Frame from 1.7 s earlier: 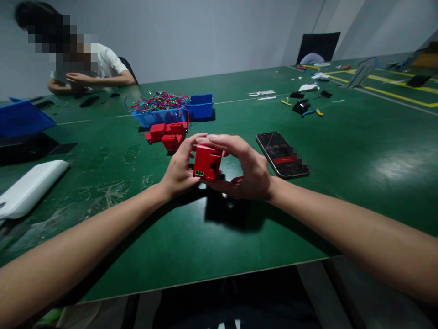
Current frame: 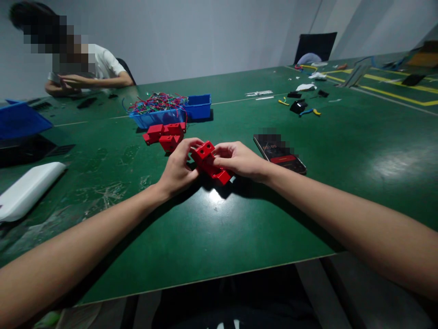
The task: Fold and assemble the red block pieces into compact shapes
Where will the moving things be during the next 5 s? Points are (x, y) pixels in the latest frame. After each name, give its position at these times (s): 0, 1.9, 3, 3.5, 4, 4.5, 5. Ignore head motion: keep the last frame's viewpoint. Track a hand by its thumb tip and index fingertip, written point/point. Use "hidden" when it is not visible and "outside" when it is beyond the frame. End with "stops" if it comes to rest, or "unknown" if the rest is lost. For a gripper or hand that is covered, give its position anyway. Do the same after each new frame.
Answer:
small red box module: (150, 137) hidden (143, 140) (139, 143) stops
left hand: (204, 163)/(203, 147) (168, 147)/(160, 132) (165, 149)/(158, 148) (171, 166)/(163, 178) (189, 181)/(170, 191) (206, 175)/(206, 154) (207, 182)/(213, 167)
right hand: (210, 165)/(209, 159) (213, 158)/(218, 151) (212, 159)/(218, 151) (211, 159)/(217, 152) (210, 160)/(217, 152) (209, 158)/(214, 152) (211, 160)/(211, 152)

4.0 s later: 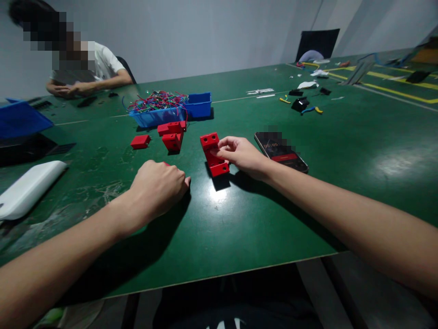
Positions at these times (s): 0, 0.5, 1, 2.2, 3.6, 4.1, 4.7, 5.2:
red U-shaped block with holes: (214, 155) (212, 155) (213, 160) (206, 163) (199, 158) stops
small red box module: hidden hidden hidden (223, 157) (217, 155) (224, 141) (221, 141) (223, 144)
left hand: (189, 179)/(169, 190) (206, 173)/(206, 152) (207, 180)/(213, 165) (206, 189)/(199, 131) (200, 181)/(197, 137) (197, 181)/(194, 137) (200, 180)/(196, 136) (201, 180)/(196, 137)
right hand: (210, 157)/(218, 149) (209, 155)/(215, 150) (211, 158)/(211, 150) (204, 163)/(220, 164) (211, 163)/(214, 150) (222, 119)/(220, 133) (215, 153)/(213, 143) (217, 155)/(219, 144)

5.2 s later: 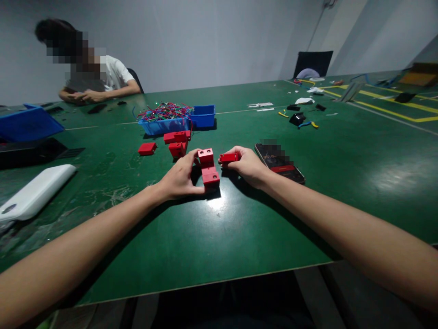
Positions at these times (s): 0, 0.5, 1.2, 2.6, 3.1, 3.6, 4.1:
small red box module: (229, 158) (228, 153) (223, 149) (224, 152) (230, 153) (230, 151) (232, 155)
right hand: (223, 167)/(225, 158) (213, 162)/(221, 159) (225, 163)/(218, 143) (220, 160)/(227, 152) (216, 161)/(222, 155) (219, 159)/(217, 148) (221, 167)/(221, 145)

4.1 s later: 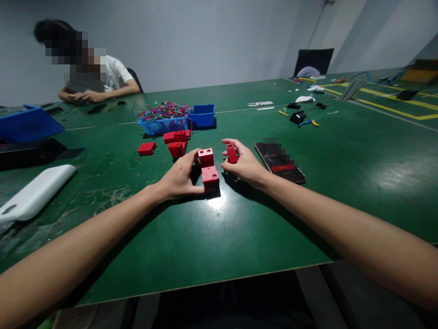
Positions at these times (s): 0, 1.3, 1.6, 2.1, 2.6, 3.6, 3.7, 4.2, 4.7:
small red box module: (232, 154) (225, 155) (227, 154) (228, 155) (230, 152) (211, 161) (211, 161) (210, 162) (215, 162)
right hand: (221, 166)/(220, 143) (214, 165)/(222, 149) (215, 160)/(221, 149) (218, 163)/(224, 153) (218, 159)/(227, 141) (208, 177)/(203, 148) (208, 176)/(204, 149) (211, 177)/(203, 150) (211, 179)/(208, 153)

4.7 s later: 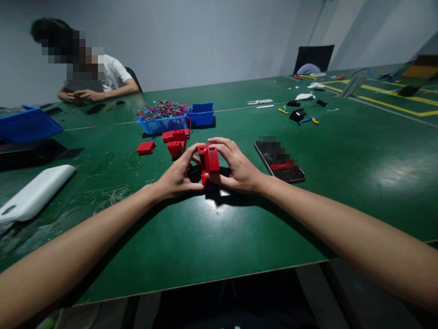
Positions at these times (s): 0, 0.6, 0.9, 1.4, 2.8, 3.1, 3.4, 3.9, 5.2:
right hand: (208, 177)/(205, 151) (208, 179)/(205, 151) (206, 177)/(203, 148) (207, 177)/(202, 147) (205, 180)/(202, 150) (207, 182)/(204, 147) (202, 177)/(201, 150) (207, 175)/(202, 149) (211, 174)/(203, 142)

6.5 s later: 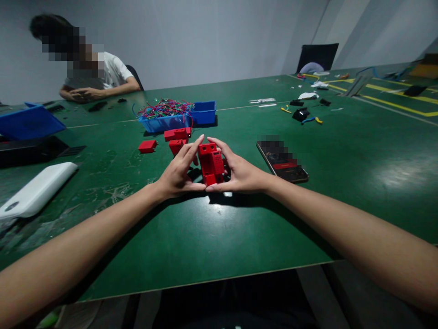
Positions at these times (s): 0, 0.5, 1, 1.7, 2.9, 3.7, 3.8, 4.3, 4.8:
red U-shaped block with holes: (207, 165) (207, 165) (210, 168) (212, 165) (207, 167) (209, 167) (209, 167) (200, 172) (205, 172)
small red box module: (218, 163) (214, 159) (208, 157) (209, 157) (211, 160) (212, 160) (212, 160) (206, 166) (209, 162)
small red box module: (147, 146) (147, 146) (147, 146) (147, 146) (153, 151) (189, 167) (193, 166) hidden hidden
left hand: (212, 191)/(204, 136) (212, 189)/(207, 138) (211, 186)/(209, 142) (207, 180)/(207, 144) (163, 152)/(151, 153) (197, 172)/(181, 171) (199, 171)/(187, 165) (201, 173)/(202, 160) (198, 180)/(201, 139)
right hand: (209, 193)/(204, 138) (209, 190)/(206, 140) (206, 188)/(210, 134) (206, 180)/(207, 141) (206, 183)/(203, 150) (209, 184)/(203, 149) (209, 185)/(203, 149) (206, 193)/(200, 152) (207, 192)/(202, 147)

